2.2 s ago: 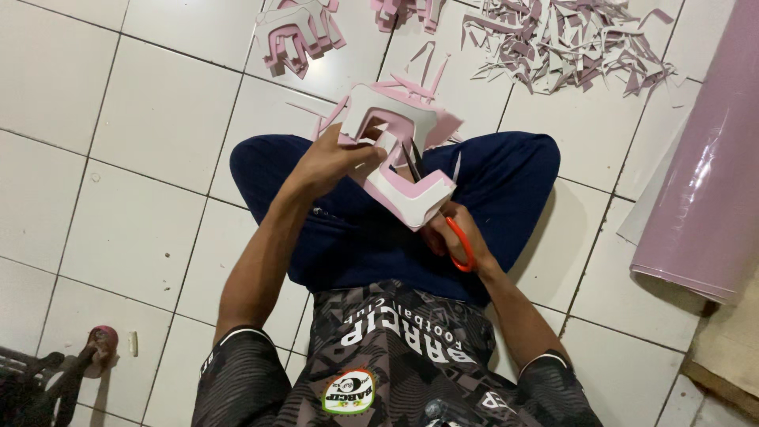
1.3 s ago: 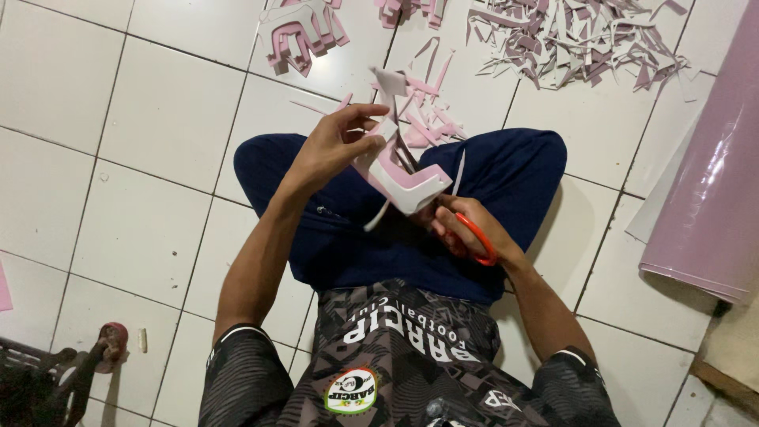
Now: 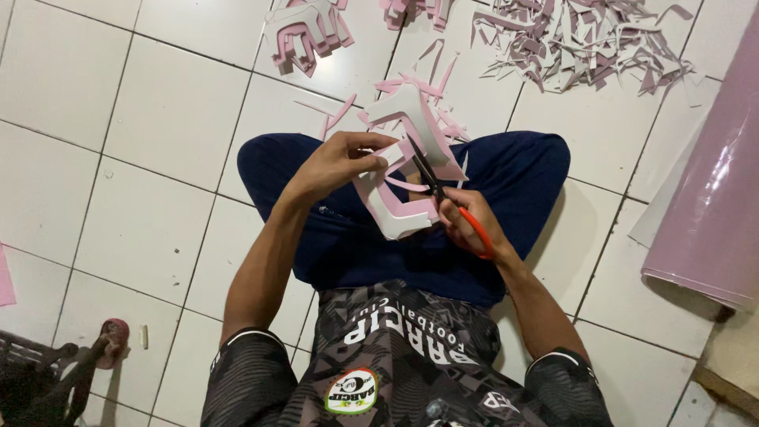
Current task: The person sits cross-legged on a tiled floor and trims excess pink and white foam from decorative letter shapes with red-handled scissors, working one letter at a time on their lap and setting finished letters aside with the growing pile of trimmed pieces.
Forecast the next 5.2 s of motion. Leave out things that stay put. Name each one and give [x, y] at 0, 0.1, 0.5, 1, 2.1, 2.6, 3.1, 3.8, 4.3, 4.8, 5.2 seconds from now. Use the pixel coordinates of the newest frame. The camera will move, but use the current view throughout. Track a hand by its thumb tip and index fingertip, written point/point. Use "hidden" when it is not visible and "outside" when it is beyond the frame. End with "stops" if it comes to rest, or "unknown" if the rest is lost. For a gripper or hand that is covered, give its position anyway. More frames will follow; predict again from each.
red-handled scissors: [441, 197] [445, 196] [458, 189] [448, 180] [451, 198] [449, 197] [451, 194] [453, 193] [460, 198] [466, 195] [455, 198]
pink and white foam letter: [410, 111] [412, 115] [362, 113] [378, 108] [405, 130] [409, 142] [418, 160] [413, 167] [397, 178] [365, 113] [353, 123]
pink and white foam letter: [391, 208] [390, 207] [418, 167] stops
left hand: [383, 165]/[395, 145] [381, 165]/[392, 147] [381, 131]/[379, 121] [407, 124]/[406, 122] [418, 151]/[415, 142] [402, 129]/[405, 112] [411, 139]/[409, 116] [414, 149]/[418, 118] [405, 160]/[414, 124] [396, 154]/[394, 151] [391, 152]/[390, 146]
right hand: [443, 200]/[442, 218] [448, 197]/[445, 217] [449, 188]/[448, 206] [442, 182]/[432, 189] [444, 203]/[440, 209] [443, 201]/[438, 215] [442, 195]/[441, 208] [456, 199]/[440, 212] [454, 211]/[452, 212] [442, 205]/[460, 196] [426, 210]/[457, 192]

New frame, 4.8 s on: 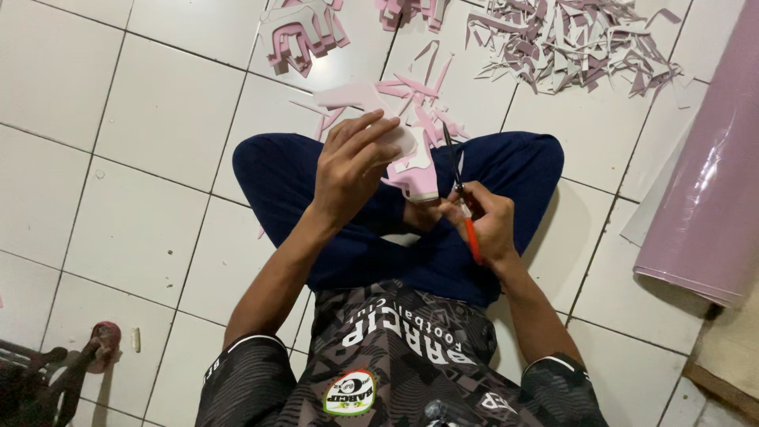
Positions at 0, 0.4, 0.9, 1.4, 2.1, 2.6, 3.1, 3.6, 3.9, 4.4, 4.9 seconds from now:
red-handled scissors: [461, 196] [451, 198] [486, 183] [497, 178] [482, 177] [467, 171] [459, 170] [459, 174] [460, 166] [458, 156] [440, 181]
pink and white foam letter: [362, 113] [350, 123] [335, 96] [307, 26] [283, 19] stops
pink and white foam letter: [413, 166] [413, 166] [413, 166] [413, 166] [413, 166] [413, 166] [413, 166] [413, 166] [413, 166] [413, 165] [357, 82]
pink and white foam letter: hidden hidden outside outside outside outside outside outside outside [317, 36] [317, 36]
left hand: [392, 155]/[391, 151] [387, 152]/[387, 146] [316, 99]/[323, 91] [293, 56]/[299, 66] [392, 88]/[393, 90] [426, 159]/[411, 145] [388, 32]/[367, 30] [387, 23]/[378, 18] [329, 29]/[321, 24] [422, 164]/[407, 168] [376, 89]/[375, 95]
right hand: [437, 205]/[455, 197] [422, 211]/[452, 192] [474, 178]/[475, 192] [490, 177]/[482, 191] [474, 174]/[466, 187] [458, 167]/[454, 181] [454, 163]/[444, 176] [457, 169]/[446, 182] [456, 162]/[446, 174] [452, 147]/[444, 161] [429, 182]/[426, 183]

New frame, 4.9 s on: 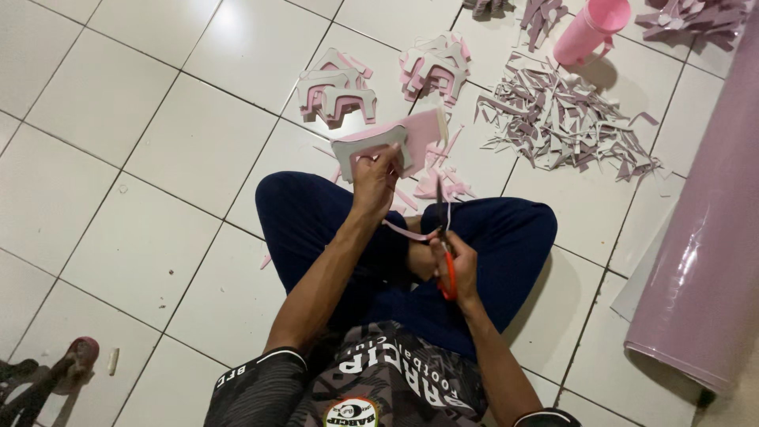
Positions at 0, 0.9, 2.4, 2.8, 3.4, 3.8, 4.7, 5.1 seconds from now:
red-handled scissors: [444, 237] [446, 228] [452, 241] [450, 246] [452, 248] [458, 238] [462, 261] [440, 248]
pink and white foam letter: [385, 142] [395, 157] [396, 163] [404, 173] [423, 206] [430, 218] [400, 183] [448, 195]
left hand: [395, 149]/[394, 155] [410, 164]/[409, 175] [412, 208]/[421, 162] [410, 194]/[409, 185] [414, 189]/[418, 170] [426, 202]/[428, 181] [389, 179]/[394, 177] [425, 199]/[415, 180]
right hand: [434, 237]/[431, 238] [432, 233]/[425, 226] [445, 256]/[428, 245] [441, 257]/[430, 258] [442, 254]/[433, 262] [453, 245]/[437, 254] [455, 271]/[476, 250] [449, 217]/[461, 205]

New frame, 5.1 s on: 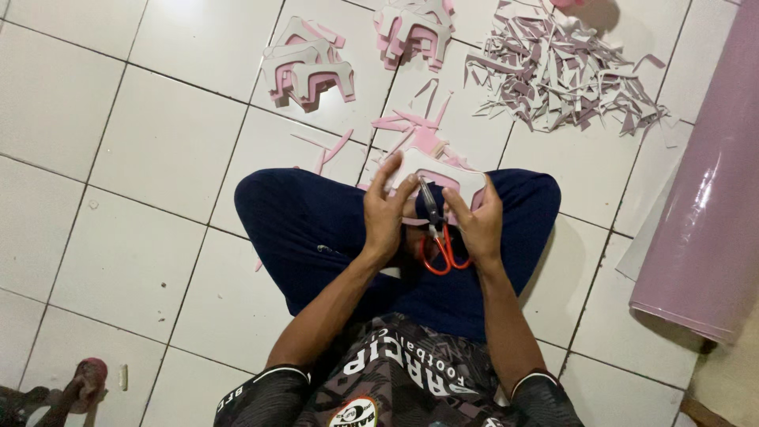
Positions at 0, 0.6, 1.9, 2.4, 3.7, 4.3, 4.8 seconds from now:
pink and white foam letter: [436, 176] [432, 191] [422, 162] [427, 179] [444, 176] [473, 125] [471, 113]
pink and white foam letter: [323, 74] [323, 74] [323, 74] [323, 74] [323, 74] [340, 83] [391, 134]
left hand: [413, 175]/[400, 154] [417, 206]/[427, 165] [385, 155]/[393, 152] [431, 177]/[427, 151] [425, 148]/[433, 143] [343, 85]/[346, 66] [370, 119]/[367, 110]
right hand: [441, 191]/[452, 175] [418, 202]/[426, 189] [475, 159]/[436, 156] [445, 173]/[442, 162] [430, 193]/[432, 192] [477, 127]/[480, 129] [458, 145]/[472, 124]

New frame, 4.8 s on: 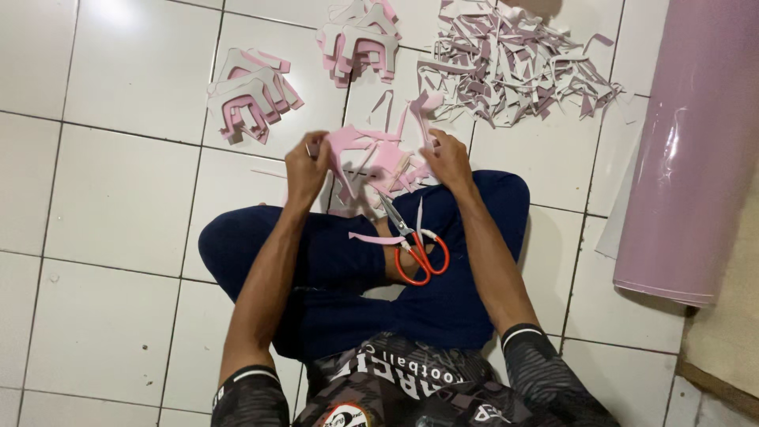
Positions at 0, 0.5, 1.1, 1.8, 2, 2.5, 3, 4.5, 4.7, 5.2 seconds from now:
pink and white foam letter: [425, 116] [419, 99] stops
pink and white foam letter: [346, 152] [343, 164] [288, 101] [239, 126] [359, 166] [421, 215] [403, 200] [436, 180] [459, 104] [425, 117]
left hand: [326, 133]/[322, 125] [334, 150]/[327, 149] [288, 88]/[280, 82] [243, 117]/[239, 118] [352, 148]/[348, 141] [379, 177]/[392, 171] [405, 199]/[384, 166] [406, 180]/[402, 155] [352, 195]/[353, 181] [324, 203]/[329, 194]
right hand: [420, 145]/[430, 121] [408, 119]/[424, 108] [380, 150]/[389, 137] [345, 185]/[347, 154] [361, 176]/[372, 144] [412, 158]/[400, 163] [416, 181]/[414, 165] [428, 184]/[427, 179] [443, 111]/[445, 112] [399, 108]/[411, 118]

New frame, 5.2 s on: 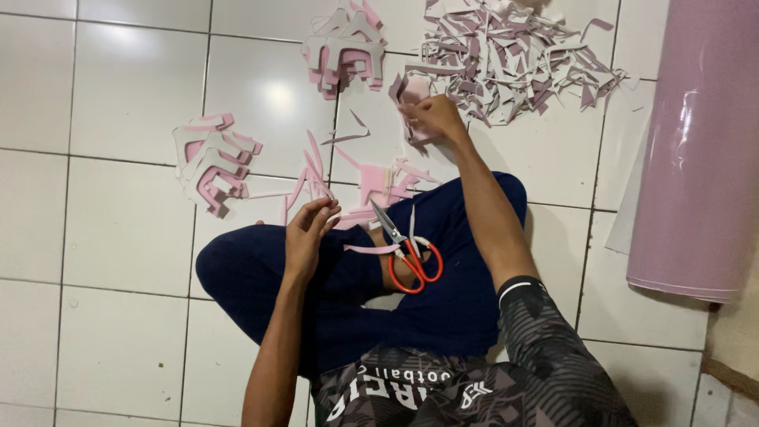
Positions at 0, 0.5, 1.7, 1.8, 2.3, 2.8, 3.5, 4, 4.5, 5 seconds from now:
pink and white foam letter: [213, 165] [213, 165] [213, 165] [213, 165] [213, 165] [213, 165] [280, 156] [380, 232] [335, 216] [351, 241]
pink and white foam letter: [409, 101] [505, 105] [490, 119] [470, 126] [468, 110] stops
pink and white foam letter: [417, 119] [506, 110] [490, 123] [471, 130] [465, 106] stops
left hand: [325, 211]/[330, 202] [323, 217]/[327, 207] [451, 116]/[439, 60] [444, 144]/[447, 103] [408, 150]/[410, 124] [265, 174]/[256, 167] [273, 145]/[261, 127] [342, 215]/[359, 204] [332, 230]/[290, 217] [346, 203]/[353, 209]
right hand: [394, 110]/[408, 119] [478, 122]/[487, 121] [460, 127]/[471, 133] [447, 132]/[458, 136] [470, 132]/[481, 124] [364, 181]/[366, 168] [322, 205]/[328, 173] [355, 184]/[357, 198] [371, 195]/[367, 183] [371, 216]/[358, 209]

